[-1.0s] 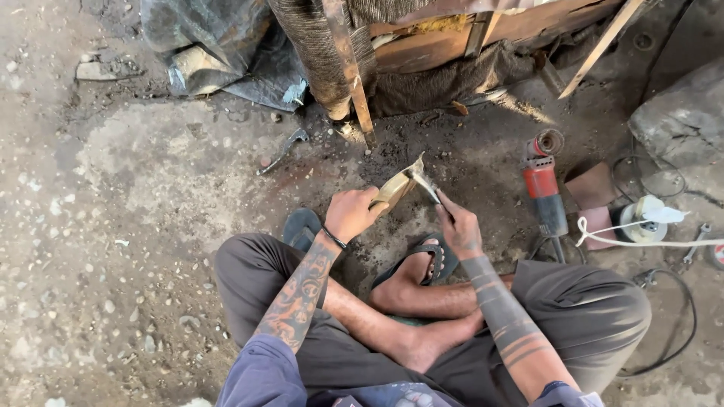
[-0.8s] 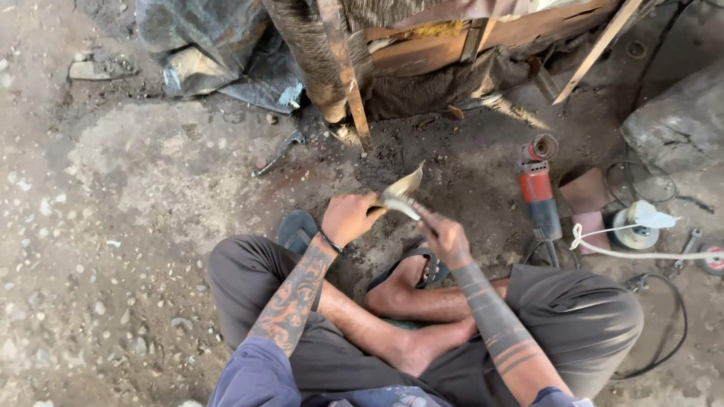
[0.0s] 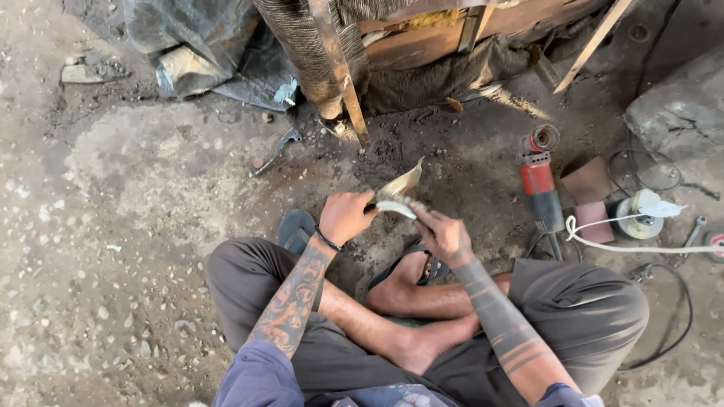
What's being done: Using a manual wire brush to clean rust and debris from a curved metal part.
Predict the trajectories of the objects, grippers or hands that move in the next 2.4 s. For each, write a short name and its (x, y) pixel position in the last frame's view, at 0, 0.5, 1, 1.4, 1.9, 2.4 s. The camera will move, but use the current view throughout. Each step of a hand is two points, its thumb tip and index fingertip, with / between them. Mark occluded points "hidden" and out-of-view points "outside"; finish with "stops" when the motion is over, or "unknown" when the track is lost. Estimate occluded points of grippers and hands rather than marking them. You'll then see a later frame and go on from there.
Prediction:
wire brush: (408, 213) (426, 194) (424, 197) (415, 206) (427, 193) (420, 200)
right hand: (418, 222)/(412, 202) (433, 211)/(431, 192) (430, 210)/(427, 191) (421, 221)/(418, 203) (436, 210)/(434, 191) (424, 211)/(423, 195)

